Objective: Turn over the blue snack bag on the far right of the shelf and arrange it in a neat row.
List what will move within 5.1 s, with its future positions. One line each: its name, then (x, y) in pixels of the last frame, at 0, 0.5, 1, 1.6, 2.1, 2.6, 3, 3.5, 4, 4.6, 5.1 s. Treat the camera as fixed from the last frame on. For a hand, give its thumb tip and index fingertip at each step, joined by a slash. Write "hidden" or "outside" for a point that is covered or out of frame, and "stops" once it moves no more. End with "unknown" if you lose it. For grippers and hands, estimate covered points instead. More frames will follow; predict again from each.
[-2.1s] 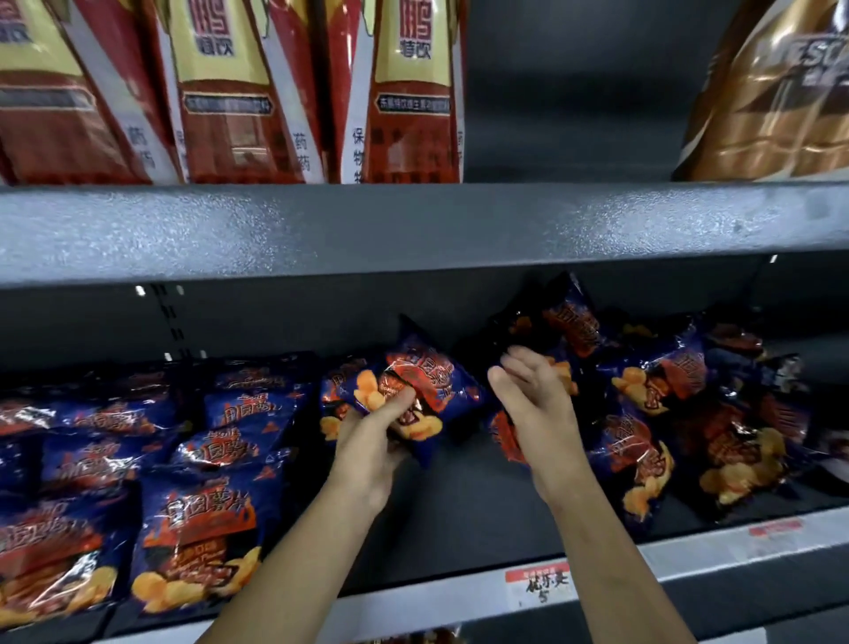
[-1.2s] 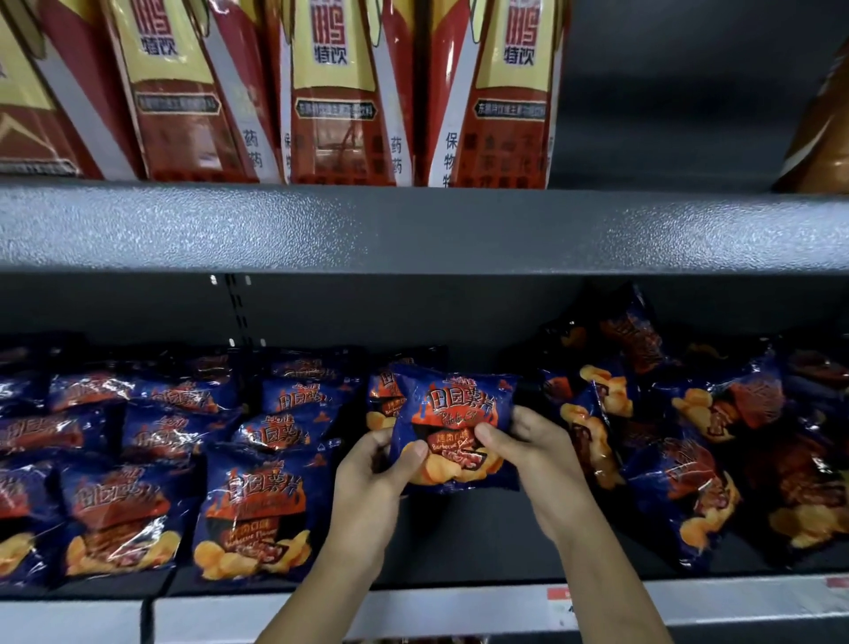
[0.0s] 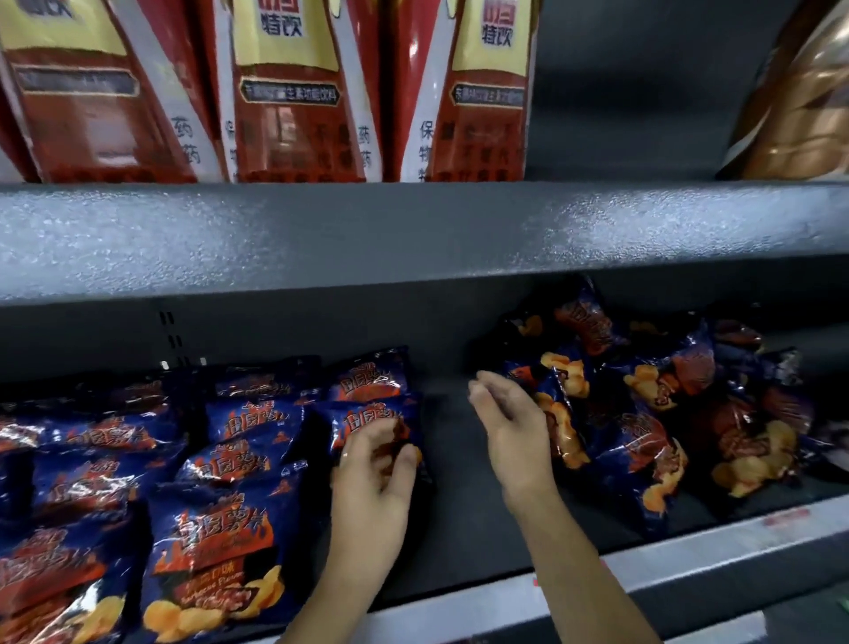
blue snack bag: (557, 432) (583, 427) (585, 435) (532, 390) (515, 441) (452, 469) (379, 486) (394, 491) (414, 477) stops
blue snack bag: (584, 319) (584, 319) (584, 319) (584, 319) (584, 319) (584, 319) (584, 319) (584, 319) (584, 319) (561, 359) (572, 368)
left hand: (411, 448)/(403, 421) (548, 425)/(523, 390) (541, 424)/(519, 390) (486, 426)/(481, 408) (446, 422)/(438, 421) (405, 499)/(400, 516) (360, 517)/(373, 532) (379, 522)/(386, 548) (515, 434)/(514, 445) (545, 354)/(525, 328) (548, 352)/(531, 327)
right hand: (473, 387)/(473, 373) (661, 391)/(646, 379) (654, 391)/(642, 379) (546, 401)/(561, 355) (496, 431)/(492, 378) (461, 452)/(456, 428) (392, 465)/(394, 442) (428, 449)/(431, 448) (547, 419)/(538, 420) (644, 374)/(633, 369) (583, 349)/(575, 335)

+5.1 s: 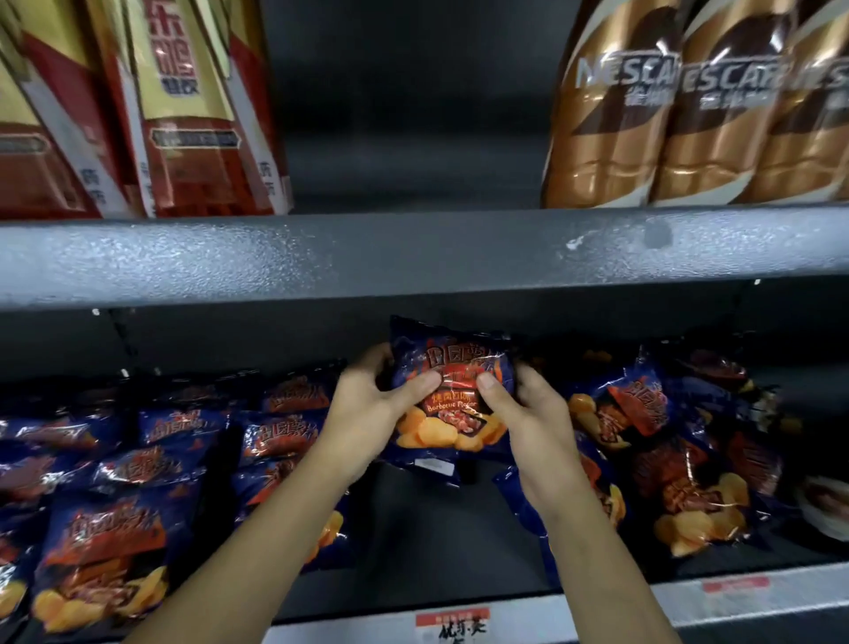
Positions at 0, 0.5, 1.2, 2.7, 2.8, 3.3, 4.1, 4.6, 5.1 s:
blue snack bag: (431, 467) (431, 467) (431, 467) (439, 424) (428, 408) (417, 368) (392, 396) (386, 409) (379, 411)
blue snack bag: (451, 396) (365, 441) (281, 539) (260, 545) stops
left hand: (438, 378)/(427, 351) (320, 423)/(307, 397) (227, 552)/(229, 545) (430, 442)/(422, 405) (420, 412)/(417, 400) (415, 378)/(421, 365) (406, 439)/(415, 430) (397, 452)/(402, 433) (402, 437)/(412, 435)
right hand: (480, 376)/(480, 362) (398, 429)/(395, 403) (302, 531)/(311, 499) (489, 396)/(483, 379) (488, 388)/(484, 373) (452, 369)/(441, 363) (413, 388)/(423, 383) (411, 400)/(420, 403) (436, 372)/(430, 363)

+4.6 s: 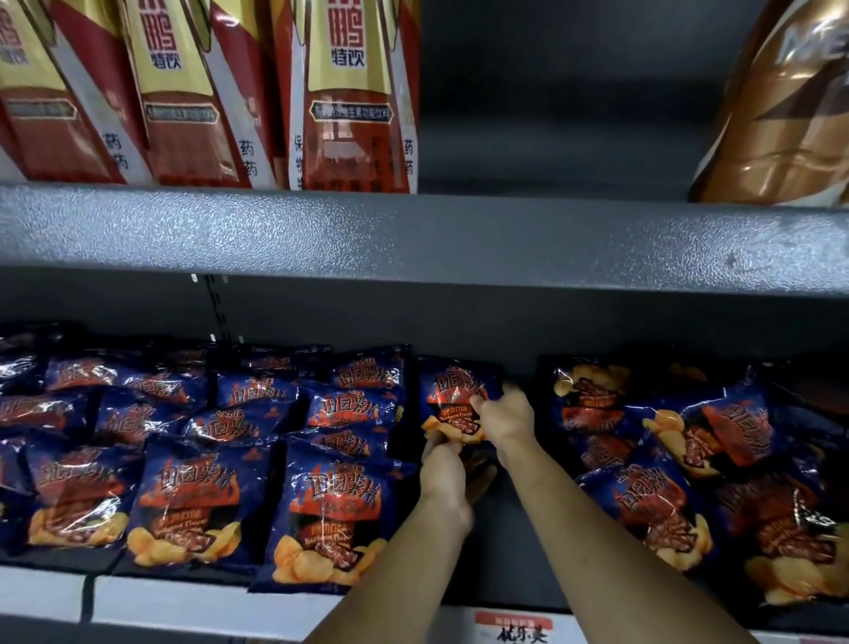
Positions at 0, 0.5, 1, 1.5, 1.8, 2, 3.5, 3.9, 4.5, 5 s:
blue snack bag: (458, 401) (459, 401) (464, 384) stops
blue snack bag: (657, 511) (657, 511) (657, 511) (657, 528) (641, 513) (611, 470) (463, 427) (463, 416) stops
blue snack bag: (712, 432) (712, 432) (712, 432) (712, 432) (712, 432) (712, 432) (712, 432) (712, 432) (705, 424) (677, 390)
left hand: (461, 445)/(467, 426) (469, 430)/(479, 430) (502, 402)/(508, 402) (646, 498)/(608, 470) (610, 492)/(605, 468) (582, 457)/(577, 428) (479, 468)/(433, 424) (494, 441)/(498, 439) (685, 430)/(652, 394) (664, 384)/(627, 356)
right hand: (476, 395)/(484, 398) (508, 369)/(504, 359) (559, 371)/(555, 361) (716, 442)/(718, 438) (701, 448)/(702, 443) (646, 451)/(644, 422) (487, 434)/(493, 424) (536, 413)/(534, 407) (756, 454)/(763, 453) (799, 467)/(798, 461)

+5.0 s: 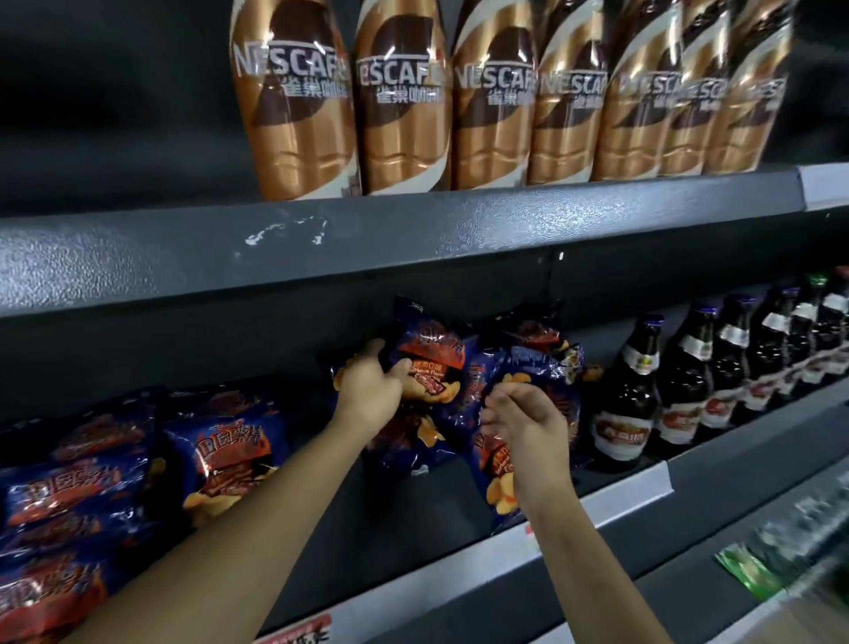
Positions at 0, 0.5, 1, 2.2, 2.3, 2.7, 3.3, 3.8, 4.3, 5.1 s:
blue snack bag: (427, 359) (350, 388) (217, 481) (206, 498) stops
blue snack bag: (409, 441) (409, 441) (409, 441) (409, 441) (409, 441) (412, 442) (374, 427) (347, 420) (233, 515) (205, 578)
left hand: (407, 357)/(382, 339) (327, 403)/(312, 382) (250, 518)/(181, 478) (291, 540)/(290, 505) (312, 510)/(314, 501) (387, 416)/(378, 448) (344, 426)/(329, 412) (325, 400)/(282, 378) (222, 529)/(175, 496) (186, 550)/(171, 568)
right hand: (495, 396)/(491, 393) (384, 376)/(379, 372) (274, 470)/(272, 456) (341, 453)/(336, 446) (376, 442)/(367, 441) (472, 415)/(464, 416) (425, 389)/(420, 386) (381, 399)/(379, 395) (283, 508)/(278, 482) (256, 520)/(271, 501)

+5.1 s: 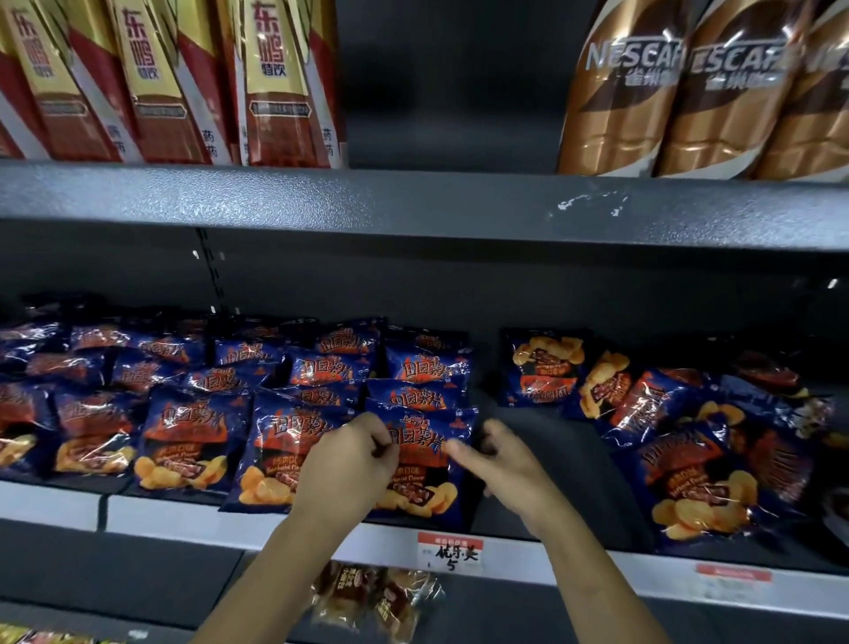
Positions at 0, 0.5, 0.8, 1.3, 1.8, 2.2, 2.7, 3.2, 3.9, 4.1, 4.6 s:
blue snack bag: (545, 368) (545, 368) (551, 365) (542, 344) (579, 355) (561, 338) (556, 384) (519, 375) (552, 366) stops
left hand: (395, 440)/(386, 448) (506, 372)/(496, 373) (552, 356)/(523, 360) (526, 349)/(510, 346) (549, 346)/(529, 329) (549, 357)/(541, 350) (534, 363)/(519, 328) (472, 365)/(486, 351) (567, 355)/(563, 359) (651, 395)/(646, 393) (714, 497)/(663, 428)
right hand: (446, 440)/(456, 431) (565, 393)/(558, 388) (620, 392)/(613, 384) (613, 389)/(606, 382) (590, 348)/(590, 342) (605, 360)/(596, 349) (582, 379)/(577, 381) (538, 371)/(545, 391) (611, 361)/(607, 353) (684, 373)/(682, 364) (808, 457)/(799, 451)

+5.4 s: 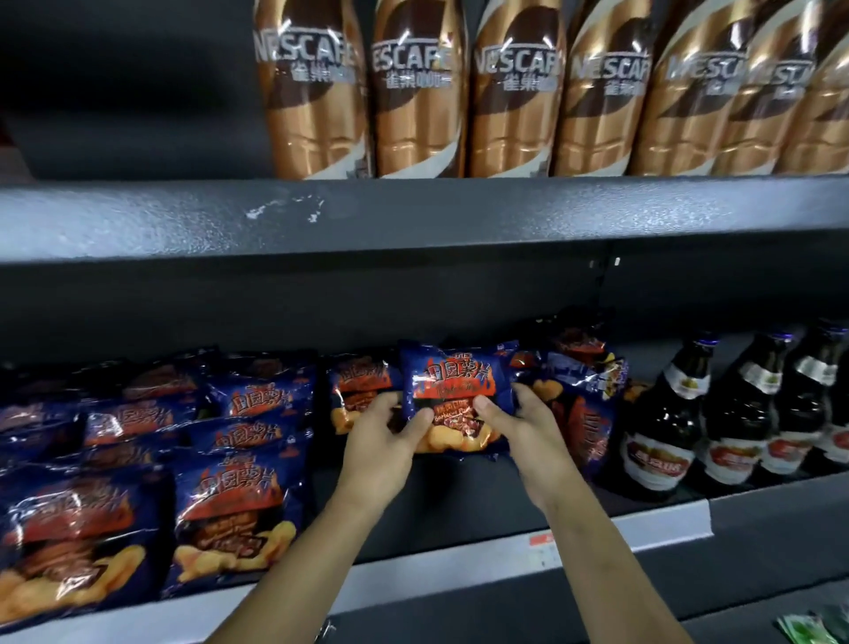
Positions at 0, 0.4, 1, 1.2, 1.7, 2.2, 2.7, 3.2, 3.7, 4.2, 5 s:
blue snack bag: (455, 398) (388, 401) (364, 403) (368, 408) (357, 400) stops
blue snack bag: (581, 425) (581, 425) (581, 425) (581, 425) (581, 425) (589, 438) (585, 382) (493, 368) (387, 414) (367, 425) (354, 450)
left hand: (427, 410)/(424, 398) (376, 421)/(344, 389) (384, 430)/(347, 402) (382, 436)/(344, 403) (452, 393)/(457, 395) (573, 417)/(593, 382) (549, 350)/(551, 326) (444, 361)/(424, 335) (351, 437)/(342, 410) (359, 448)/(325, 416) (421, 393)/(424, 392)
right hand: (476, 400)/(476, 386) (410, 408)/(409, 397) (395, 408)/(407, 391) (410, 399)/(418, 385) (518, 378)/(515, 379) (629, 434)/(627, 432) (619, 416)/(623, 409) (513, 373)/(512, 360) (405, 415)/(409, 399) (381, 430)/(386, 416) (494, 361)/(483, 362)

